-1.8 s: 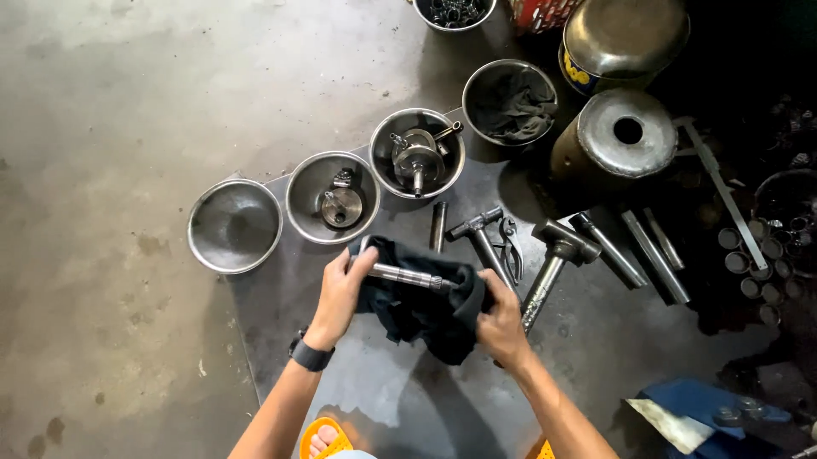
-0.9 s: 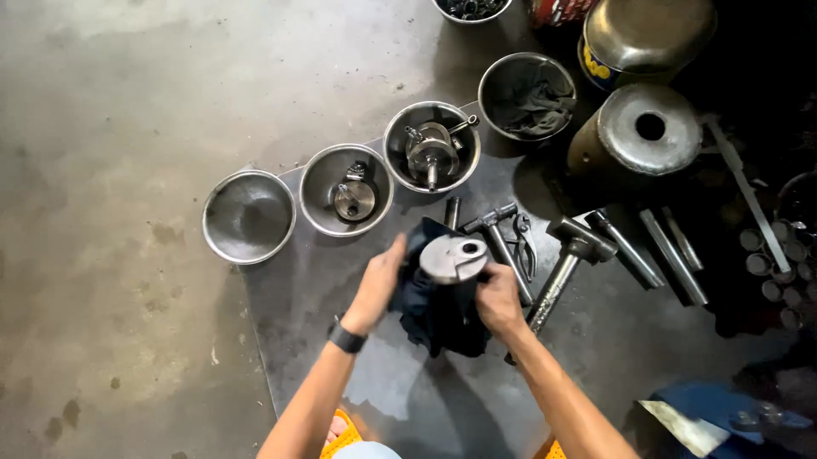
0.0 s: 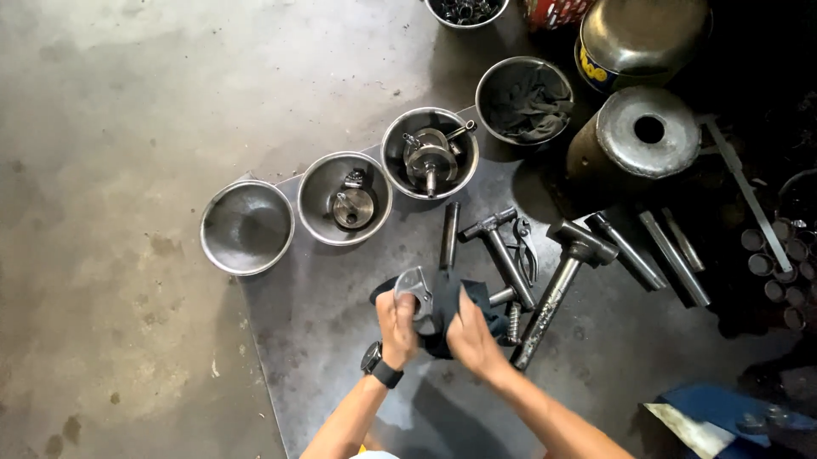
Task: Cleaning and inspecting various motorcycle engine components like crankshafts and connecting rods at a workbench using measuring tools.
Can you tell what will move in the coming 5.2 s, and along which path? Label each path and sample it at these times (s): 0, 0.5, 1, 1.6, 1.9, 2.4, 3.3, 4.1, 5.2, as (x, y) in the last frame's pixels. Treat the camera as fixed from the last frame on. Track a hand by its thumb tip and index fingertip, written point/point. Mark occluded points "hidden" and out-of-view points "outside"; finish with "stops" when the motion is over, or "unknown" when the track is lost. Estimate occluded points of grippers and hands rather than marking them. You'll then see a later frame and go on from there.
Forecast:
dark teal cleaning cloth: (449, 312) (443, 321) (441, 317) (443, 297) (445, 304) (447, 308) (405, 300) (421, 307) (421, 307)
steel crankshaft half: (414, 297) (423, 276) (399, 253) (399, 290) (400, 292) (419, 295) (475, 313) (390, 253) (346, 208)
left hand: (408, 295)/(415, 306) (407, 285)/(418, 281) (388, 262)/(393, 265) (389, 299)/(383, 285) (377, 282)/(383, 276) (420, 268)/(419, 279) (461, 289)/(475, 297) (386, 252)/(383, 238) (334, 206)/(331, 200)
right hand: (448, 287)/(440, 273) (438, 276)/(423, 279) (443, 304)/(430, 304) (415, 352)/(416, 303) (433, 352)/(431, 320) (461, 325)/(449, 273) (460, 350)/(476, 258) (445, 252)/(441, 236) (433, 302)/(429, 297)

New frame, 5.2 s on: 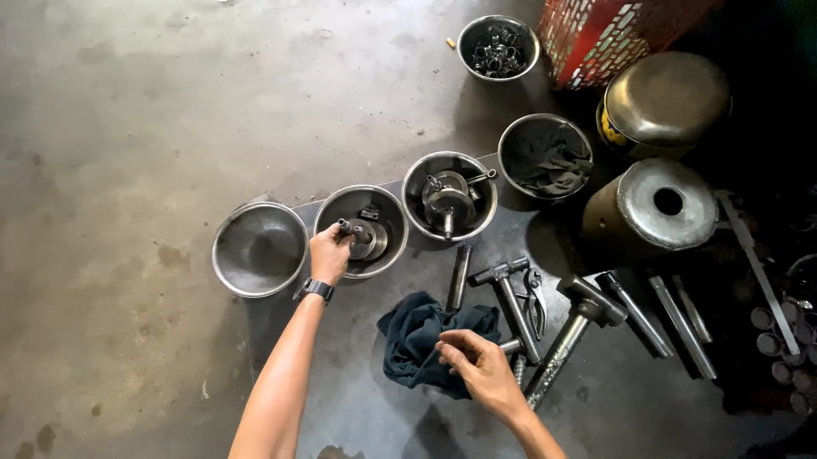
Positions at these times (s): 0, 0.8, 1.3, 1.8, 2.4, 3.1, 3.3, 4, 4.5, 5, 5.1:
dark teal cleaning cloth: (428, 339) (444, 344) (433, 351) (489, 355) (556, 333) (553, 323) (552, 330) (560, 334) stops
dark steel tube: (458, 278) (458, 278) (458, 278) (458, 278) (458, 278) (458, 278) (458, 278) (499, 279) (654, 291) (641, 297) (641, 297)
left hand: (352, 235)/(349, 228) (420, 348)/(424, 332) (436, 373)/(428, 341) (481, 385)/(470, 330) (445, 388)/(442, 374) (510, 398)/(514, 397) (487, 348)/(484, 341) (514, 332)/(507, 334) (483, 342)/(476, 344) (433, 229)/(427, 230) (445, 211)/(433, 218)
right hand: (446, 347)/(440, 340) (481, 355)/(481, 336) (461, 379)/(450, 351) (492, 378)/(503, 338) (552, 338)/(572, 304) (544, 335)/(571, 298) (539, 314)/(557, 272) (484, 291)/(493, 296) (639, 312)/(643, 311) (617, 301)/(619, 302) (572, 273)/(578, 272)

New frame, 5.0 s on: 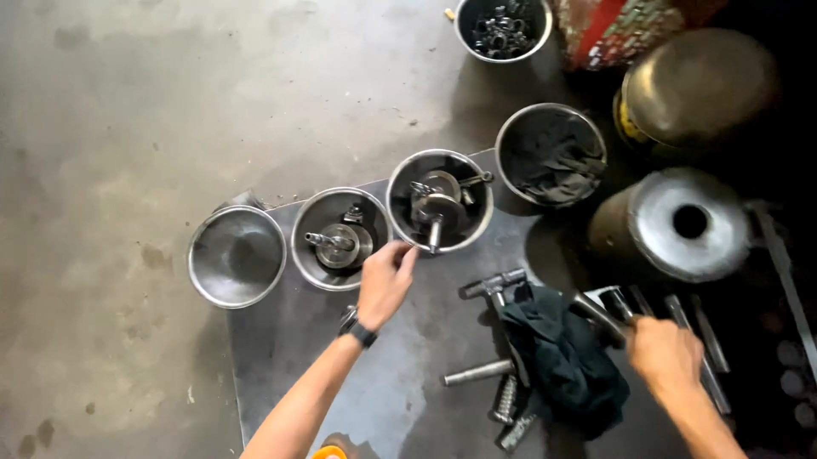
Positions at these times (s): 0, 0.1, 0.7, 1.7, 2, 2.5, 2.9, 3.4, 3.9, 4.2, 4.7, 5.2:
dark teal cleaning cloth: (564, 360) (564, 360) (564, 360) (564, 360) (564, 360) (564, 360) (564, 360) (564, 360) (557, 361) (635, 404) (609, 385) (526, 363)
steel crankshaft half: (438, 217) (436, 216) (426, 240) (383, 332) (375, 326) stops
steel crankshaft half: (434, 189) (434, 189) (434, 189) (422, 311) (418, 298) stops
steel connecting rod: (474, 181) (474, 181) (474, 181) (474, 181) (474, 181) (474, 181) (471, 183) (440, 179) (418, 332) (418, 345) (420, 351) (450, 355)
left hand: (418, 252)/(413, 250) (434, 228)/(421, 233) (421, 260)/(417, 282) (377, 342)/(374, 344) (375, 334)/(374, 336) (423, 225)/(426, 221) (458, 194)/(458, 175) (432, 179)/(427, 176) (424, 353)/(436, 351) (423, 360)/(434, 363) (425, 361)/(436, 363) (448, 368)/(459, 377)
right hand: (628, 326)/(632, 326) (577, 300)/(585, 296) (450, 191)/(452, 172) (418, 315)/(425, 306) (429, 316)/(427, 296) (471, 412)/(468, 397) (458, 417)/(455, 409) (495, 412)/(491, 401) (603, 404)/(618, 400) (761, 448)/(749, 432) (711, 423)/(681, 391) (557, 368)/(535, 350)

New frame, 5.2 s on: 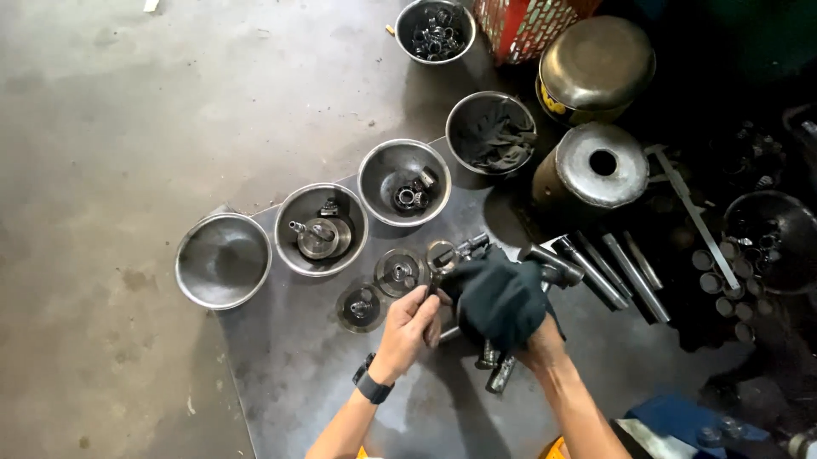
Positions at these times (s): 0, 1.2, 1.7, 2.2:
dark teal cleaning cloth: (500, 301) (491, 282) (500, 282) (499, 304)
steel connecting rod: (434, 279) (451, 302) (447, 295) (477, 335)
left hand: (434, 299)/(445, 307) (453, 310)/(450, 301) (444, 314)/(443, 303) (463, 331)/(460, 316)
right hand: (524, 293)/(506, 287) (469, 289)/(474, 272) (499, 274)/(492, 271) (489, 324)/(477, 315)

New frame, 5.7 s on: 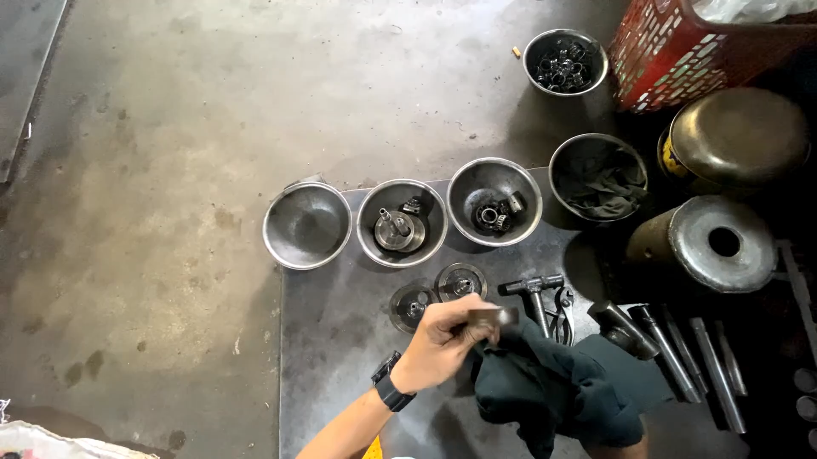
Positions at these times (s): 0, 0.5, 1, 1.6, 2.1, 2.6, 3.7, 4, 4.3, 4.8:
dark teal cleaning cloth: hidden hidden (518, 348) hidden hidden hidden (541, 370) (541, 370) hidden hidden
steel connecting rod: (485, 317) (454, 284) (495, 271) (645, 239) (673, 237) (709, 233) (673, 229) (708, 186) outside hidden
rectangular glass plate: hidden hidden hidden hidden hidden hidden (610, 23) outside hidden hidden
left hand: (493, 331)/(502, 323) (465, 298)/(451, 288) (500, 287)/(506, 277) (634, 246)/(654, 241) unknown

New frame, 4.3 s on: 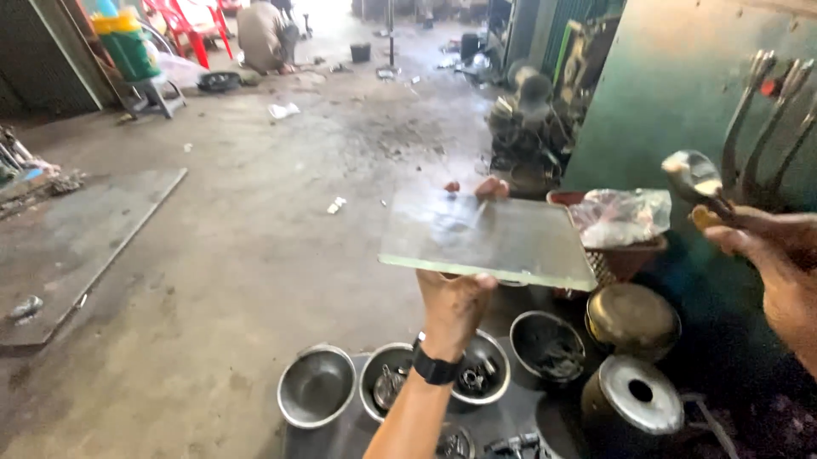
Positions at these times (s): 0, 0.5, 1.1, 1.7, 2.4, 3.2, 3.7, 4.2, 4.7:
steel connecting rod: (715, 198) (450, 218) (434, 225) (463, 219) (455, 228) (452, 205) (439, 225) (439, 230) (430, 227)
rectangular glass plate: (485, 240) (456, 233) (454, 228) (457, 230) (451, 239) (449, 234) (452, 233) (454, 240) (446, 238)
left hand: (495, 282)/(456, 186) (458, 268)/(437, 183) (450, 267)/(428, 181) (450, 251)/(427, 176) (434, 278)/(426, 184) (465, 260)/(447, 222) (475, 264)/(442, 201) (449, 268)/(433, 195) (438, 266)/(421, 192)
right hand: (721, 234)/(710, 228) (502, 226)/(473, 203) (496, 208)/(463, 180) (500, 190)/(464, 159) (509, 196)/(478, 156) (471, 227)/(449, 186) (463, 224)/(446, 211) (470, 206)/(450, 192) (471, 209)/(447, 187)

